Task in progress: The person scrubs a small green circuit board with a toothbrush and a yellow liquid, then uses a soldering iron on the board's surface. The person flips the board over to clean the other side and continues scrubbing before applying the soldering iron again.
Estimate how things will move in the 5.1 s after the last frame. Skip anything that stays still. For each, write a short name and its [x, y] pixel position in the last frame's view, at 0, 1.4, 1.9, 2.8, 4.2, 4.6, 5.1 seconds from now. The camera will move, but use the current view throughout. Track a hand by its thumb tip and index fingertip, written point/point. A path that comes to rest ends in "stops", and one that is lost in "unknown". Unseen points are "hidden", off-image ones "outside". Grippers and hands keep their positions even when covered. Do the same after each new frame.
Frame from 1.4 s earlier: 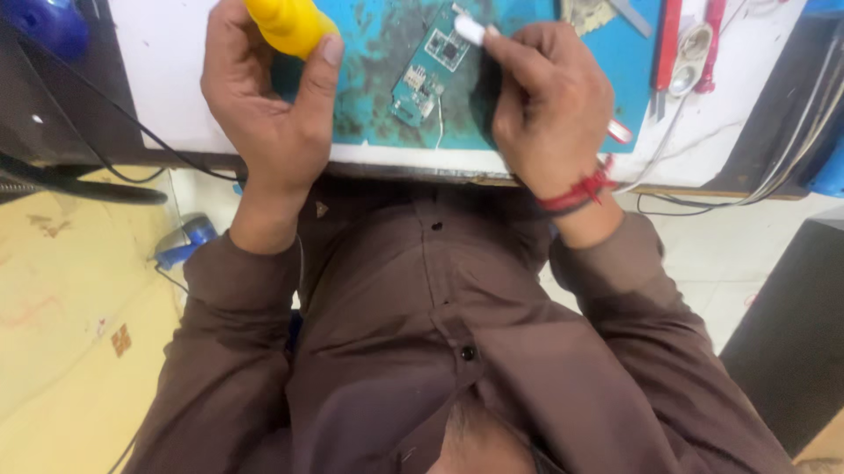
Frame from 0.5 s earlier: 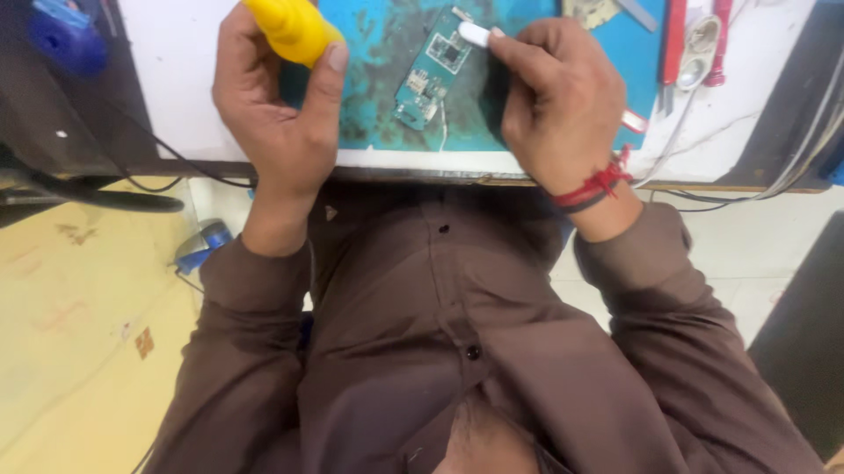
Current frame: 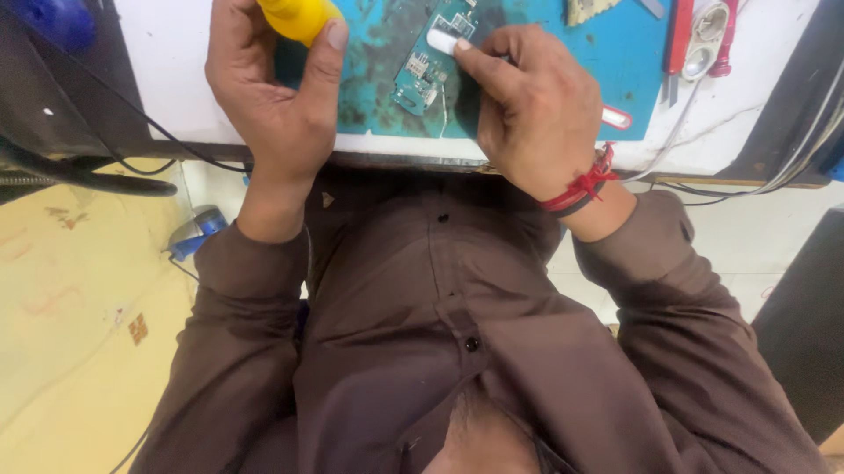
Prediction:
yellow squeeze bottle: [298, 16] [291, 7] [295, 7] [167, 11] [152, 3] stops
white and red toothbrush: [443, 42] [471, 32] [456, 36] [452, 39] [442, 36] [484, 41] [468, 14]
left hand: [335, 37]/[295, 1] [334, 19]/outside [340, 23]/outside [206, 28]/outside [441, 92]/[424, 55] [450, 76]/[428, 33] [442, 87]/[426, 53]
right hand: [507, 73]/[469, 50] [516, 69]/[490, 39] [519, 84]/[483, 54] [510, 95]/[473, 64] [494, 94]/[465, 62] [510, 54]/[488, 29] [519, 72]/[488, 38]

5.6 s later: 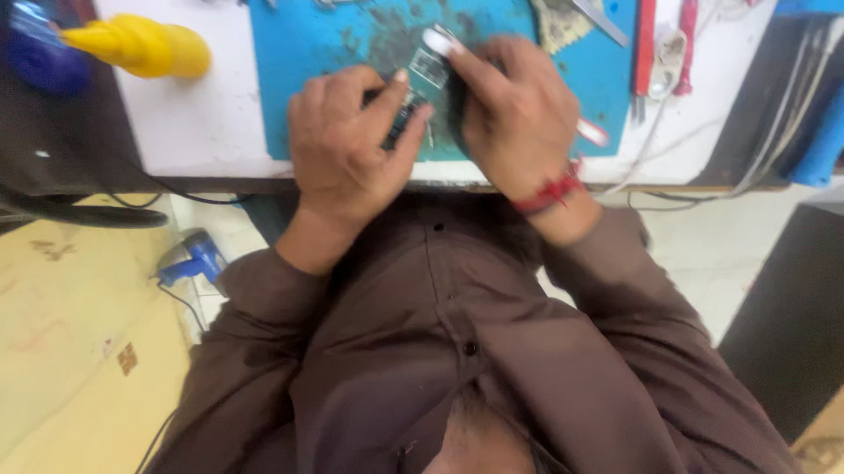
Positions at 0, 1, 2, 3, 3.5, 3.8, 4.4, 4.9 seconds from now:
white and red toothbrush: [439, 42] [421, 39] [434, 68] [417, 62] [408, 54] [479, 63] [416, 51] [429, 29]
small green circuit board: [422, 84] [411, 83] [408, 80] stops
left hand: [427, 111]/[403, 77] [420, 111]/[401, 75] [415, 102]/[390, 66] [417, 100]/[390, 58] [414, 100]/[392, 65] [404, 109]/[390, 75] [409, 111]/[382, 70] [412, 113]/[386, 72]
right hand: [483, 82]/[456, 51] [478, 90]/[451, 58] [469, 105]/[440, 70] [452, 83]/[424, 52] [452, 79]/[420, 54] [519, 89]/[506, 75] [470, 49]/[441, 44] [490, 30]/[443, 15]

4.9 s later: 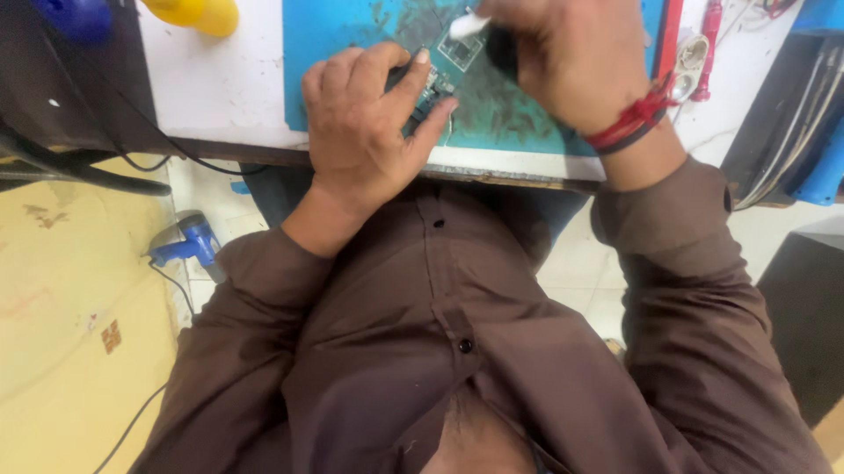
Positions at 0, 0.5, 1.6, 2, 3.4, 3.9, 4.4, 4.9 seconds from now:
yellow squeeze bottle: [195, 12] [195, 12] [195, 12] [339, 43] hidden outside stops
white and red toothbrush: [468, 25] [465, 37] [508, 47] [497, 49] [441, 38] [445, 33] [470, 45] [491, 31]
small green circuit board: [446, 68] [447, 69] [437, 73] [437, 73] [437, 73] [437, 73] [442, 90] [453, 75]
left hand: [442, 108]/[422, 64] [446, 107]/[426, 66] [254, 55]/[113, 22] [302, 71]/[302, 9] unknown
right hand: [528, 32]/[484, 12] [532, 48]/[490, 41] [533, 72]/[535, 52] [522, 73]/[521, 60] [494, 78]/[470, 63] [492, 77]/[469, 58] [504, 79]/[485, 61] [518, 69]/[494, 41]

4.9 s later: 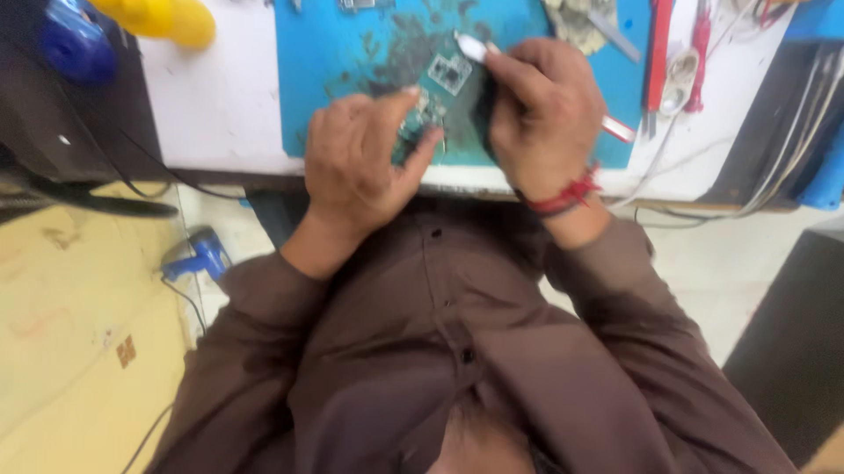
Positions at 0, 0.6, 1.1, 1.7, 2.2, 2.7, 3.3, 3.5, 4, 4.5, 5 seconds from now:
white and red toothbrush: [473, 49] [448, 87] [466, 91] [446, 57] [449, 71] [454, 47] [447, 32] [457, 48] [444, 36] [475, 74] [506, 51]
right hand: [501, 83]/[476, 59] [504, 115]/[477, 91] [506, 112]/[483, 88] [497, 94]/[463, 71] [502, 78]/[475, 73] [502, 71]/[469, 58] [497, 82]/[469, 55] [489, 76]/[462, 48] [492, 91]/[468, 60] [498, 88]/[473, 56] [531, 87]/[520, 73]

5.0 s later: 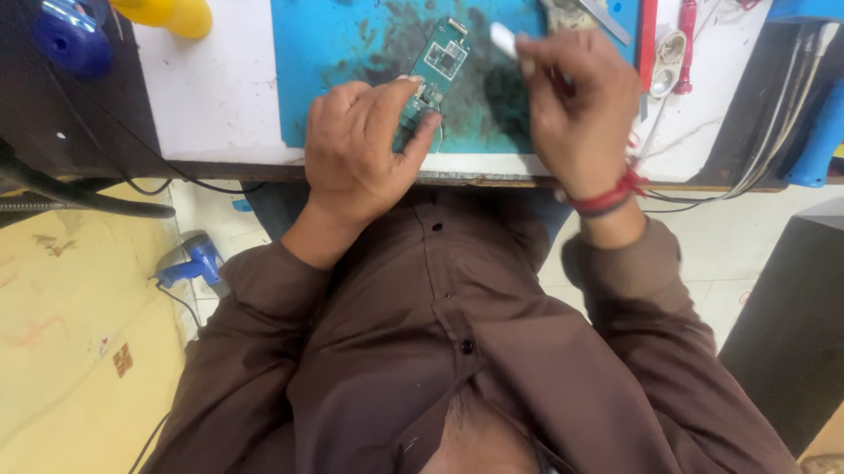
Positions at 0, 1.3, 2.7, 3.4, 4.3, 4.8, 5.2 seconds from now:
yellow squeeze bottle: [165, 13] [165, 13] [181, 28] [361, 44] [336, 52] [198, 40] [188, 39]
white and red toothbrush: [505, 39] [511, 6] [630, 102] [485, 74] [455, 59] [453, 60] [444, 47]
small green circuit board: [434, 76] [444, 80] [402, 68] stops
left hand: [434, 119]/[412, 83] [434, 118]/[417, 84] [228, 6]/outside [292, 48]/[332, 15] [319, 85]/[307, 30] [236, 37]/[178, 12] [257, 79]/[115, 60]
right hand: [530, 76]/[519, 61] [498, 9]/outside [622, 102]/[667, 70] [513, 119]/[510, 86] [506, 143]/[483, 92] [499, 145]/[478, 87] [497, 147]/[475, 84]

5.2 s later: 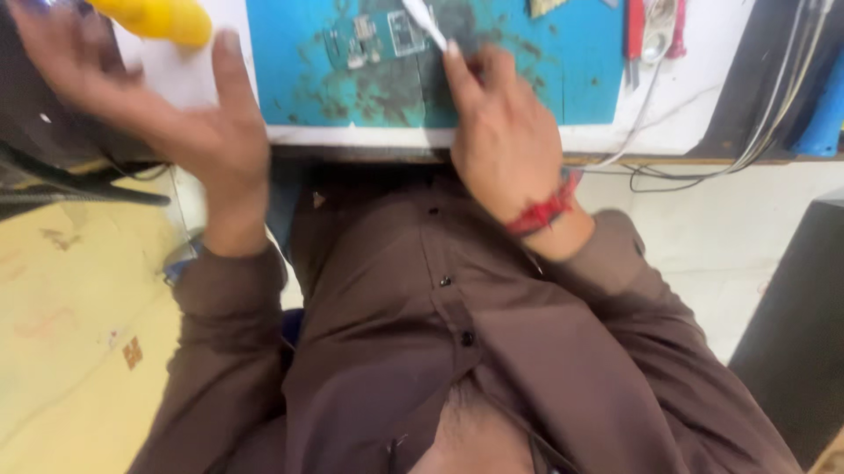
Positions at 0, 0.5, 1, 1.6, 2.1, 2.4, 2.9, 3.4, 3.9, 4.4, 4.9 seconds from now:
white and red toothbrush: [427, 21] [433, 26] [452, 21] [431, 25] [443, 54] [447, 63] [418, 31] [392, 31] [415, 74] [383, 24] [495, 98]
small green circuit board: [380, 38] [386, 41] [389, 35] [402, 48] [383, 31] [390, 38] [395, 46] [392, 51] [394, 42] [397, 37] [377, 43]
left hand: [238, 60]/[90, 40] [386, 76]/[358, 9] [384, 75]/[366, 27] [398, 77]/[380, 51] [388, 61]/[367, 32] [396, 63]/[374, 32] [396, 74]/[376, 44] [402, 79]/[371, 27] [372, 83]/[356, 28] [372, 80]/[352, 29] [369, 79]/[347, 29]
right hand: [486, 124]/[461, 59] [479, 109]/[452, 40] [506, 132]/[486, 83] [486, 122]/[461, 64] [488, 120]/[457, 61] [485, 126]/[457, 60] [475, 131]/[451, 71] [454, 129]/[428, 68] [453, 130]/[428, 73] [433, 116]/[407, 51] [515, 126]/[511, 111]

